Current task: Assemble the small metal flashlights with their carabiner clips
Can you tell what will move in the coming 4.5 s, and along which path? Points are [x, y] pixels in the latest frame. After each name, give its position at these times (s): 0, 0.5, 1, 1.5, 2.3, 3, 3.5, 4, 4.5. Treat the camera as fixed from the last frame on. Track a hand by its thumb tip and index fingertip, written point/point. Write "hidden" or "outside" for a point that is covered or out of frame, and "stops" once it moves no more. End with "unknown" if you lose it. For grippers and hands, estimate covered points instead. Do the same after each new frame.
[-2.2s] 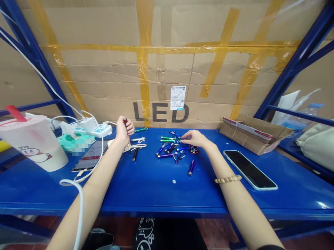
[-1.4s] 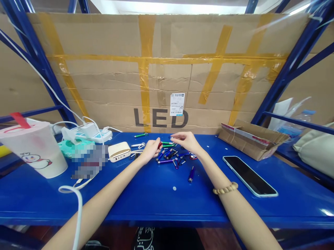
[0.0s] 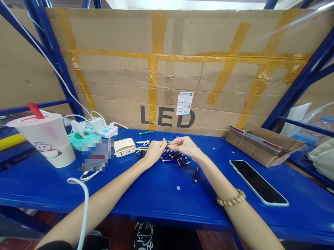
red mini flashlight: [166, 145] [166, 145] [166, 147] [167, 146] [146, 126] [157, 137] [163, 143] [150, 129] [158, 141]
left hand: [166, 139]/[163, 153] [165, 137]/[165, 151] [166, 139]/[163, 153] [167, 135]/[165, 149] [153, 123]/[152, 129] [158, 140]/[159, 141] [163, 144]/[164, 146] [154, 135]/[152, 133] [157, 145]/[160, 142]
right hand: [167, 148]/[167, 146] [166, 144]/[166, 142] [167, 146]/[170, 151] [172, 135]/[174, 150] [170, 152]/[168, 153] [166, 146]/[167, 145] [165, 141]/[164, 140] [177, 132]/[174, 131] [198, 125]/[195, 123]

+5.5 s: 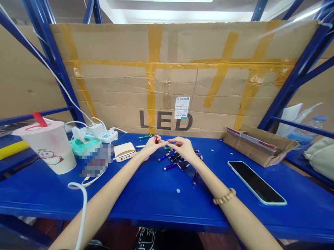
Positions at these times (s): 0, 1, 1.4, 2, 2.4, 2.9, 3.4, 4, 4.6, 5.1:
red mini flashlight: [157, 140] [162, 146] [162, 147] [165, 152] [164, 152] [164, 152] [165, 151] [163, 151] [165, 152] [165, 151]
left hand: [169, 142]/[158, 141] [166, 146]/[160, 152] [164, 147]/[162, 154] [166, 153]/[164, 156] [165, 153]/[164, 156] [165, 153]/[164, 156] [165, 151]/[163, 153] [167, 152]/[163, 157] [164, 153]/[162, 156] [169, 144]/[169, 146]
right hand: [168, 144]/[167, 142] [166, 144]/[166, 144] [165, 145]/[163, 146] [168, 151]/[168, 156] [164, 151]/[167, 159] [163, 152]/[167, 158] [163, 147]/[167, 154] [164, 151]/[166, 152] [165, 152]/[166, 156] [169, 144]/[170, 146]

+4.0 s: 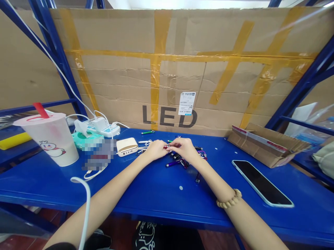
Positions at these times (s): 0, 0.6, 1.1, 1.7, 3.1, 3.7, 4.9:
red mini flashlight: [165, 147] [168, 148] [168, 147] [169, 146] [170, 146] [171, 141] [166, 144]
left hand: [170, 149]/[166, 153] [166, 149]/[165, 152] [173, 140]/[172, 142] [171, 141]/[170, 147] [169, 142]/[172, 143] [170, 138]/[174, 139] [169, 134]/[171, 136]
right hand: [167, 147]/[169, 149] [168, 149]/[169, 152] [173, 141]/[173, 142] [170, 145]/[172, 147] [170, 148]/[173, 153] [171, 138]/[173, 146] [195, 154]/[193, 151]

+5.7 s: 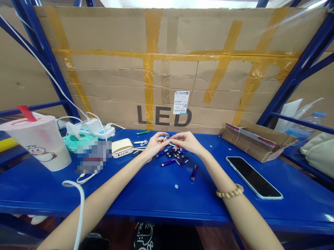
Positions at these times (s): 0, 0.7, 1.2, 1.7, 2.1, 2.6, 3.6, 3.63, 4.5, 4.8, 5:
red mini flashlight: [161, 141] [156, 138] [158, 137] [166, 137] [165, 135] hidden hidden hidden hidden hidden hidden
red carabiner clip with cap: hidden [166, 143] [169, 134] [169, 134] [168, 133] hidden hidden hidden hidden hidden hidden
purple flashlight with clip: hidden hidden hidden hidden hidden hidden [157, 136] [157, 136] [149, 131] [151, 144] [152, 142]
left hand: [173, 140]/[169, 136] [165, 140]/[163, 133] [167, 137]/[166, 133] [169, 137]/[169, 143] [167, 136]/[171, 137] [150, 136]/[155, 134] [161, 138]/[159, 135] [160, 137]/[159, 134] [152, 133]/[150, 132] [150, 145]/[152, 143] [155, 144]/[153, 141]
right hand: [169, 141]/[168, 140] [166, 145]/[164, 144] [171, 136]/[168, 137] [171, 135]/[167, 134] [170, 135]/[166, 134] [188, 138]/[186, 137] [187, 150]/[183, 148] [187, 150]/[183, 147] [192, 134]/[191, 135] [200, 140]/[197, 139] [197, 141]/[195, 140]

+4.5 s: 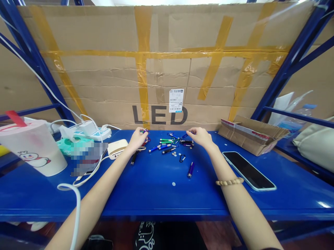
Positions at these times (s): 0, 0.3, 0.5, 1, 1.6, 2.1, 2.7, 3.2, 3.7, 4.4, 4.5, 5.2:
purple flashlight with clip: [145, 131] [148, 143] [149, 141] hidden hidden hidden hidden hidden hidden hidden hidden hidden
purple mini flashlight: hidden hidden hidden [185, 141] [174, 135] [166, 139] [164, 139] [165, 136] [165, 134] [168, 141] [167, 143] [162, 135]
left hand: [148, 133]/[147, 132] [147, 144]/[149, 143] [151, 143]/[150, 140] [158, 149]/[159, 147] [164, 137]/[165, 139] [166, 137]/[164, 144] [168, 141]/[167, 141] [165, 135]/[166, 141] [163, 135]/[165, 133] [169, 143]/[171, 146] [170, 145]/[172, 149] [165, 135]/[164, 135]
right hand: [188, 132]/[188, 133] [196, 137]/[194, 136] [193, 139]/[191, 138] [187, 142]/[186, 142] [176, 135]/[174, 135] [165, 138]/[164, 141] [166, 138]/[163, 138] [167, 135]/[166, 137] [168, 138]/[166, 133] [166, 137]/[164, 139] [165, 140]/[163, 141] [164, 136]/[163, 139]

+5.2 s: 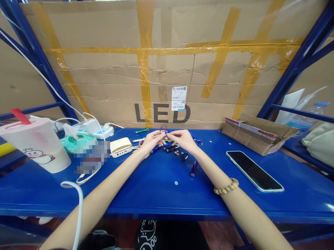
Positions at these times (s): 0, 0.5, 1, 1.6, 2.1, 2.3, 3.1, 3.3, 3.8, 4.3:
purple mini flashlight: [164, 133] [165, 131] [165, 131] [167, 135] [166, 136] [166, 136] [168, 131] [180, 126] [192, 139] hidden
left hand: [167, 133]/[166, 134] [166, 132]/[168, 133] [165, 131]/[166, 131] [165, 132]/[166, 138] [165, 134]/[167, 139] [166, 134]/[167, 140] [172, 141]/[171, 139] [169, 137]/[171, 136] [154, 140]/[158, 141] [162, 142]/[163, 140]
right hand: [166, 134]/[165, 137] [167, 132]/[166, 134] [168, 132]/[168, 135] [167, 139]/[163, 132] [166, 139]/[163, 138] [166, 139]/[166, 141] [170, 132]/[166, 131] [179, 128]/[177, 130] [193, 140]/[197, 146] [180, 147]/[178, 140]

